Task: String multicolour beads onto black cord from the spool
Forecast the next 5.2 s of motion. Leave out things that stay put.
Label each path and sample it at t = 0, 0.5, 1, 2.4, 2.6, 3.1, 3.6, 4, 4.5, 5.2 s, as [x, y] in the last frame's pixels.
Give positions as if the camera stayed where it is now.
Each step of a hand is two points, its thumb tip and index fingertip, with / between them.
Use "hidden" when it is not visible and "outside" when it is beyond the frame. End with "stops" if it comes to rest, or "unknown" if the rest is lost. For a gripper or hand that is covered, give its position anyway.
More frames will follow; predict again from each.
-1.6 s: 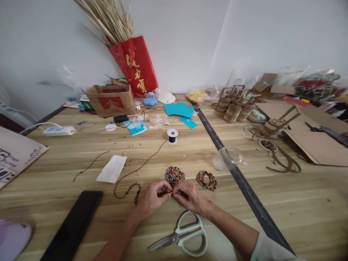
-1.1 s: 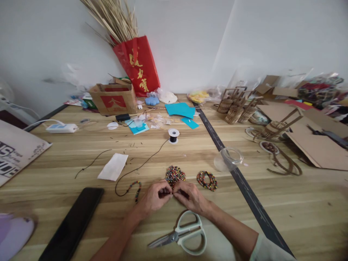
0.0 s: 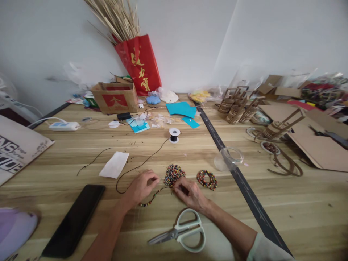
black cord with strung beads: [142, 205] [137, 180] stops
left hand: [158, 180]/[159, 184] [171, 189]/[173, 190] [171, 190]/[172, 192] [170, 191]/[172, 193] [171, 190]/[173, 192] [168, 185]/[168, 188] [165, 180]/[163, 182] [161, 188]/[157, 192] [169, 186]/[166, 188] [170, 188]/[168, 191]
right hand: [176, 189]/[176, 192] [175, 189]/[175, 192] [174, 190]/[176, 192] [175, 190]/[173, 194] [175, 190]/[173, 193] [173, 193]/[170, 195] [171, 196]/[168, 197] [172, 196]/[169, 196] [172, 196]/[169, 196] [175, 192]/[172, 194]

